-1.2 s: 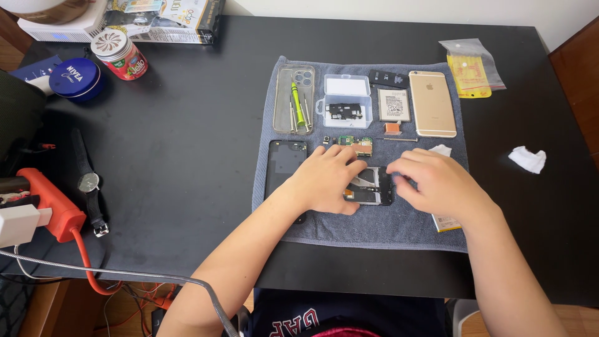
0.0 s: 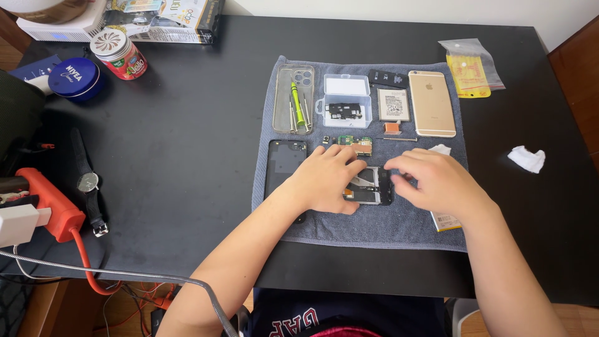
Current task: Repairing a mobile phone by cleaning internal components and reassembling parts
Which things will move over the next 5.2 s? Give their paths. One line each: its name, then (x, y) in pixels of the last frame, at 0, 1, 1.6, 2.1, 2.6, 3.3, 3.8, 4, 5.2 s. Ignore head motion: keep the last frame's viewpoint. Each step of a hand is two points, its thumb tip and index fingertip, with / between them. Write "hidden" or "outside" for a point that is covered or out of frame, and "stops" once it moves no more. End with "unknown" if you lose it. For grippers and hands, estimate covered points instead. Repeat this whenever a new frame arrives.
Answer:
right hand: (395, 176)/(388, 174) (402, 180)/(386, 174) (398, 173)/(389, 171) (402, 178)/(388, 172) (399, 172)/(390, 170) (404, 178)/(390, 175) (402, 176)/(392, 173) (405, 178)/(392, 174) (396, 193)/(392, 191)

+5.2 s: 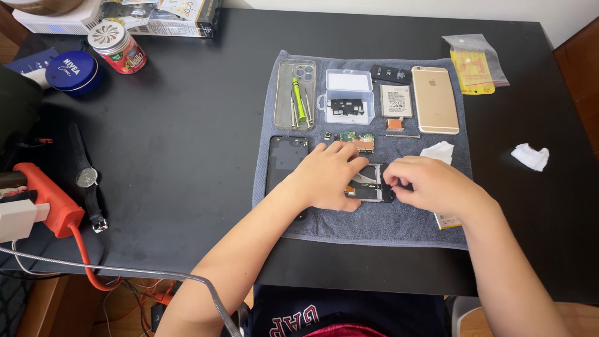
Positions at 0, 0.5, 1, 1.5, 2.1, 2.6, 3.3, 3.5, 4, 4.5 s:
thin metal screwdriver bit: (398, 185) (397, 184) (398, 168) (398, 168) (402, 161) (402, 161) (402, 161) (402, 161) (402, 161) hidden
right hand: (398, 191)/(394, 188) (399, 190)/(397, 190) (398, 187)/(400, 192) (394, 187)/(399, 188) (393, 187)/(392, 182) (390, 187)/(388, 178) (393, 186)/(390, 179) (393, 186)/(389, 180) (392, 185)/(388, 178) (394, 185)/(393, 175)

